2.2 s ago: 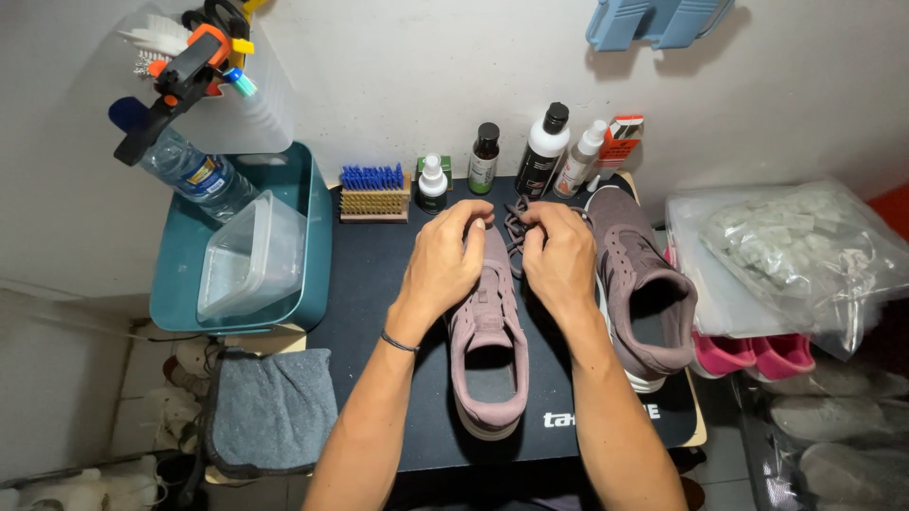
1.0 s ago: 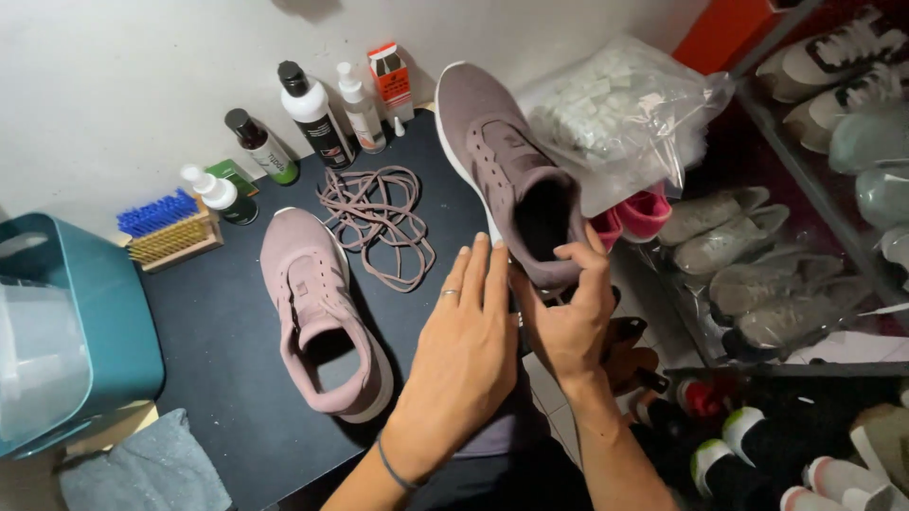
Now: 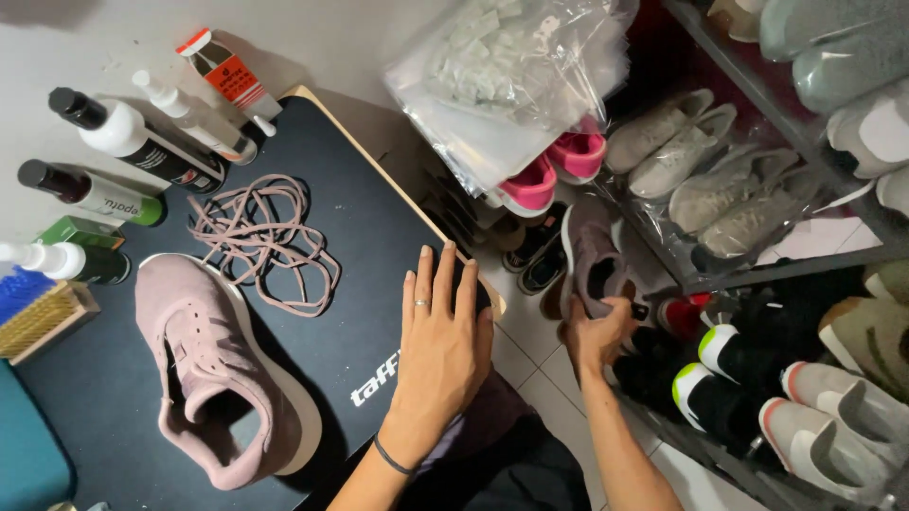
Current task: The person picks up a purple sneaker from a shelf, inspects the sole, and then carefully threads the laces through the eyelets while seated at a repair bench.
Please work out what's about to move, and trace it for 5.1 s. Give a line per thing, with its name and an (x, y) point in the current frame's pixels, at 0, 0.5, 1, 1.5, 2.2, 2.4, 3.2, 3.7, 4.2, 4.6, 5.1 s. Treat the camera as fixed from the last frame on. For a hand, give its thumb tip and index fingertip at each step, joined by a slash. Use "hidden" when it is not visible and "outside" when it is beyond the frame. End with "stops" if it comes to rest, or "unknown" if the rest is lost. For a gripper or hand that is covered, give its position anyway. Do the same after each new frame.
mauve sneaker: (594, 255) (560, 212) hidden hidden hidden hidden hidden hidden hidden hidden hidden
mauve sneaker: (217, 369) (217, 369) (217, 369) (217, 369) (217, 369) (217, 369) (217, 369) (198, 359) (148, 401) (106, 425) (106, 425)
mauve shoelace: (256, 234) (256, 234) (256, 234) (256, 234) (256, 234) (256, 234) (256, 234) (256, 234) (256, 234) (221, 230) (165, 235)
mauve shoelace: (287, 263) (287, 263) (287, 263) (287, 263) (287, 263) (287, 263) (287, 263) (287, 263) (287, 263) (276, 267) (230, 291)
left hand: (489, 311)/(474, 266) (522, 315)/(518, 294) (523, 310)/(516, 286) (516, 315)/(512, 292) (513, 316)/(511, 292) (513, 317)/(509, 294) (116, 375)/(83, 339) (77, 306)/(88, 295) (59, 335)/(85, 321) (51, 349)/(58, 315) (51, 274)/(53, 244)
right hand: (573, 300)/(604, 309) (551, 237)/(569, 234) (551, 220)/(566, 206) (546, 206)/(550, 190) (547, 204)/(556, 184) (558, 217)/(567, 192) (261, 296)/(251, 281) (123, 260)/(111, 260) (157, 238)/(151, 234) (178, 245)/(173, 236) (81, 257)/(76, 250)

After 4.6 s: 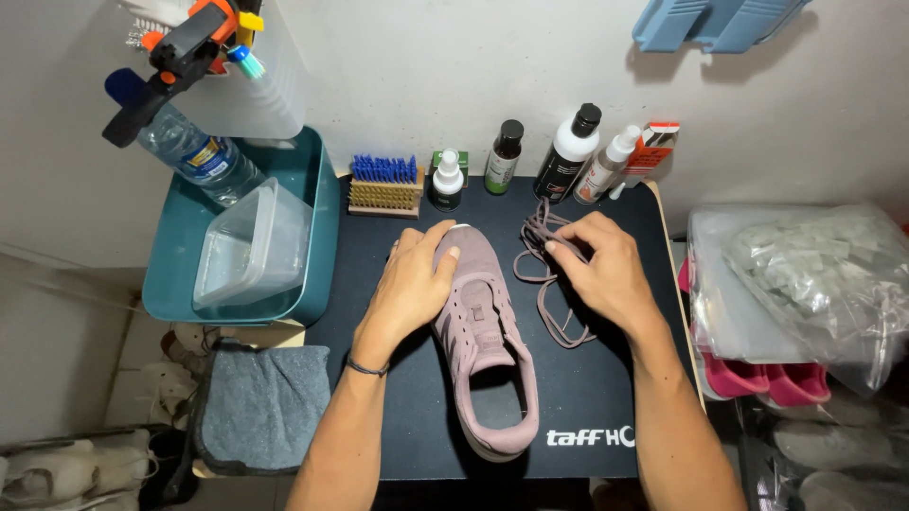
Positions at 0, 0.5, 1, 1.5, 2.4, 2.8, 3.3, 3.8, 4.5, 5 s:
mauve shoelace: (544, 241) (569, 239) (569, 200) (558, 193) (535, 245) (564, 218) (573, 220) (551, 253) (564, 256) (522, 241)
mauve shoelace: (558, 295) (575, 307) (580, 276) (572, 278) (564, 280) (585, 267) (591, 279) (568, 334) (572, 283) (566, 276)
left hand: (452, 253)/(449, 227) (579, 243)/(580, 221) (451, 188)/(470, 201) (496, 212)/(506, 207) (516, 217)/(531, 236) (453, 189)/(479, 216) (528, 227)/(533, 206) (553, 276)/(547, 261) (508, 212)/(509, 204) (459, 198)/(475, 167)
right hand: (554, 245)/(556, 237) (570, 235)/(566, 226) (707, 204)/(685, 205) (650, 222)/(637, 197) (586, 263)/(596, 241) (724, 213)/(718, 198) (686, 232)/(691, 183) (571, 268)/(577, 247) (656, 213)/(655, 207) (627, 228)/(623, 213)

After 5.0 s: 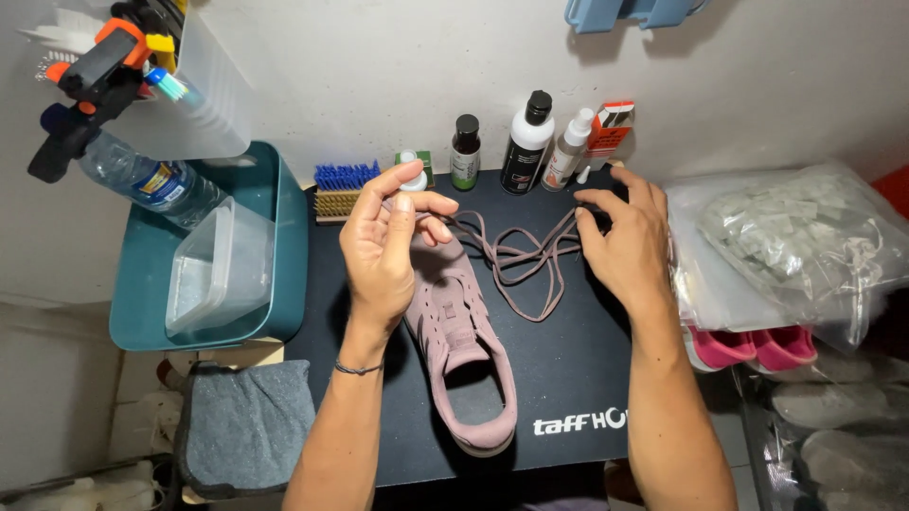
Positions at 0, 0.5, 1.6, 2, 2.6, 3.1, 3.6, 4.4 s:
mauve shoelace: (476, 234) (472, 231) (518, 195) (513, 224) (521, 243) (482, 226) (509, 219) (491, 245)
mauve shoelace: (531, 264) (531, 264) (541, 254) (535, 257) (563, 217) (519, 247) stops
left hand: (402, 198)/(416, 165) (425, 207)/(442, 166) (385, 208)/(409, 169) (437, 234)/(467, 189) (503, 265)/(502, 266) (464, 230)/(461, 248) (456, 227)/(457, 247) (482, 241)/(482, 260)
right hand: (585, 211)/(580, 196) (498, 239)/(492, 238) (660, 186)/(644, 173) (636, 193)/(615, 178) (559, 244)/(542, 232) (518, 251)/(526, 174) (597, 193)/(576, 212) (532, 231)/(561, 146)

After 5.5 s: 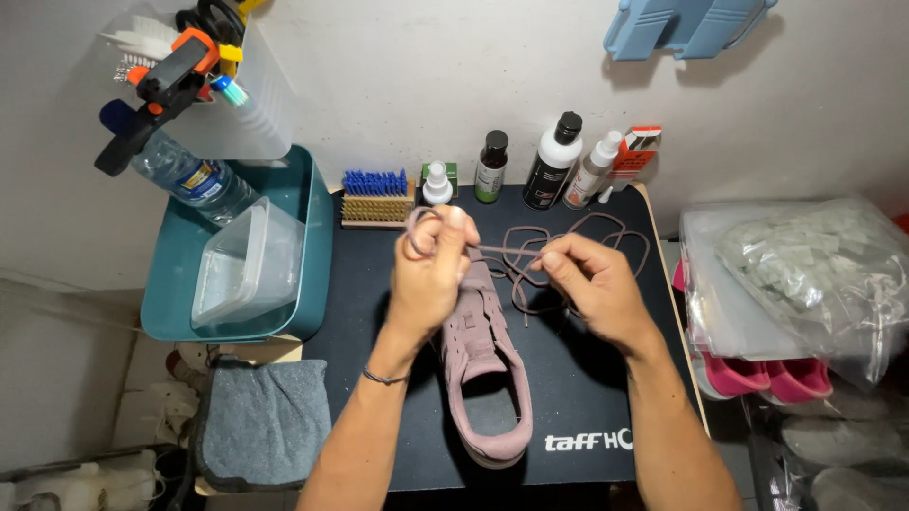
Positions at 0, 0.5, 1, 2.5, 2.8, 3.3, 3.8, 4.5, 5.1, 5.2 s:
mauve shoelace: (494, 251) (507, 278) (484, 215) (504, 270) (496, 222) (499, 267) (501, 259) (507, 265) (484, 255) (491, 259)
left hand: (457, 215)/(480, 248) (530, 280)/(519, 268) (400, 196)/(407, 216) (522, 282)/(519, 241) (419, 207)/(429, 215) (499, 257)/(505, 260) (477, 235)/(473, 227) (522, 267)/(521, 284) (443, 220)/(451, 229) (466, 229)/(458, 236)
right hand: (546, 255)/(536, 272) (514, 270)/(516, 286) (588, 221)/(571, 235) (533, 257)/(532, 282) (587, 227)/(573, 253) (543, 258)/(547, 287) (555, 255)/(559, 279) (527, 263)/(528, 263) (530, 274)/(534, 283) (522, 259)/(519, 256)

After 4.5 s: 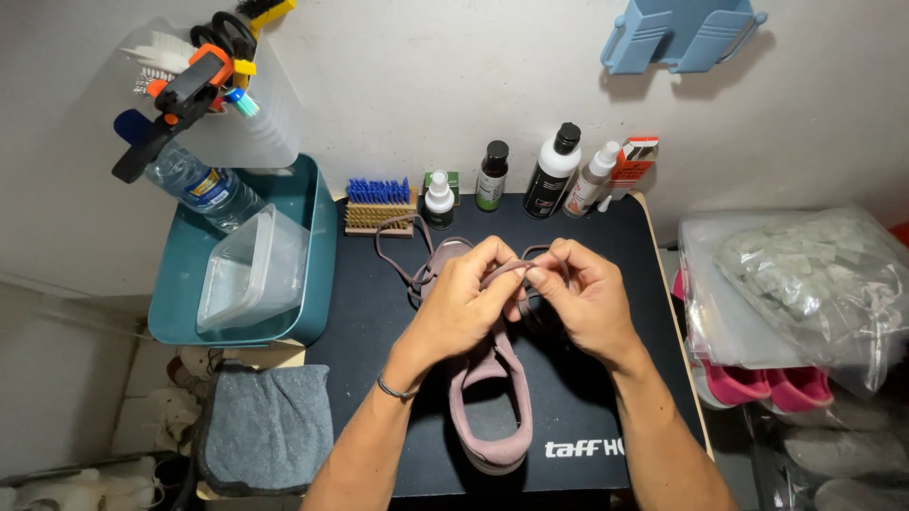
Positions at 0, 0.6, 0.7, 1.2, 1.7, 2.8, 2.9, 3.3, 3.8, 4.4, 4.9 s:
mauve shoelace: (508, 270) (487, 260) (493, 264) (530, 249) (527, 253) (535, 254) (541, 259) (540, 273) (532, 250) (533, 261) (517, 256)
left hand: (523, 272)/(522, 288) (447, 226)/(455, 234) (469, 235)/(461, 241) (528, 254)/(533, 250) (528, 259)/(531, 247) (427, 208)/(425, 201) (440, 216)/(423, 185) (537, 279)/(547, 274) (513, 250)/(526, 256) (520, 254)/(530, 248) (529, 273)/(522, 271)
right hand: (529, 268)/(530, 269) (532, 279)/(536, 289) (524, 265)/(521, 261) (539, 251)/(530, 233) (532, 263)/(516, 254) (620, 246)/(611, 283) (600, 251)/(590, 287) (549, 267)/(552, 303) (562, 272)/(546, 304) (538, 281)/(531, 305) (537, 251)/(543, 280)

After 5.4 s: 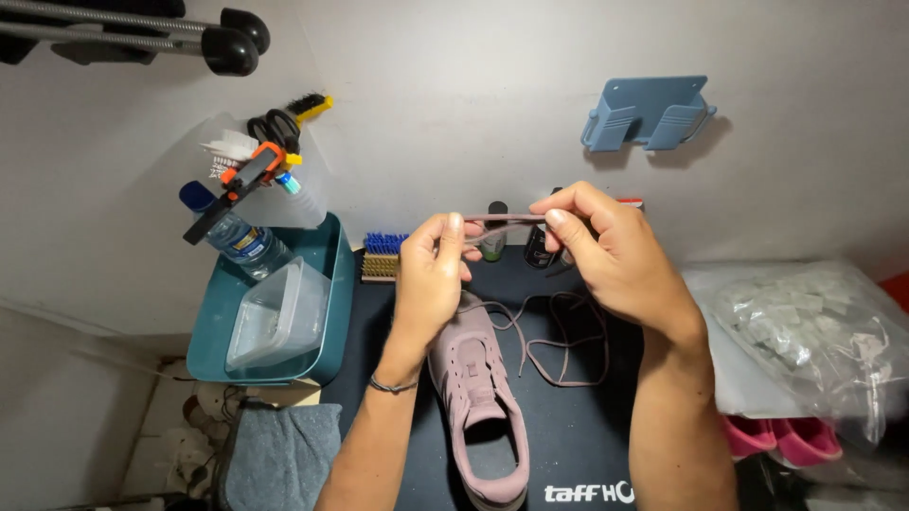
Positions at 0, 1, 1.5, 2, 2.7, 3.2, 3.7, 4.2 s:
mauve sneaker: (476, 395) (476, 395) (476, 395) (476, 395) (476, 395) (493, 399) (498, 395) (470, 386)
mauve shoelace: (503, 224) (578, 113) (579, 148) (581, 165) (576, 193) stops
mauve shoelace: (558, 338) (558, 338) (558, 338) (558, 338) (558, 338) (552, 332) (556, 336) (552, 319)
left hand: (456, 211)/(477, 230) (564, 116)/(567, 100) (569, 146)/(572, 145) (569, 178)/(577, 161) (437, 321)/(420, 312) (487, 345)/(465, 320) (472, 323)/(474, 300) (466, 309)/(478, 291)
right hand: (553, 213)/(535, 219) (595, 98)/(585, 97) (600, 126)/(609, 123) (582, 182)/(587, 175) (495, 313)/(484, 293) (571, 301)/(561, 296) (560, 304)/(557, 298) (532, 351)/(532, 347)

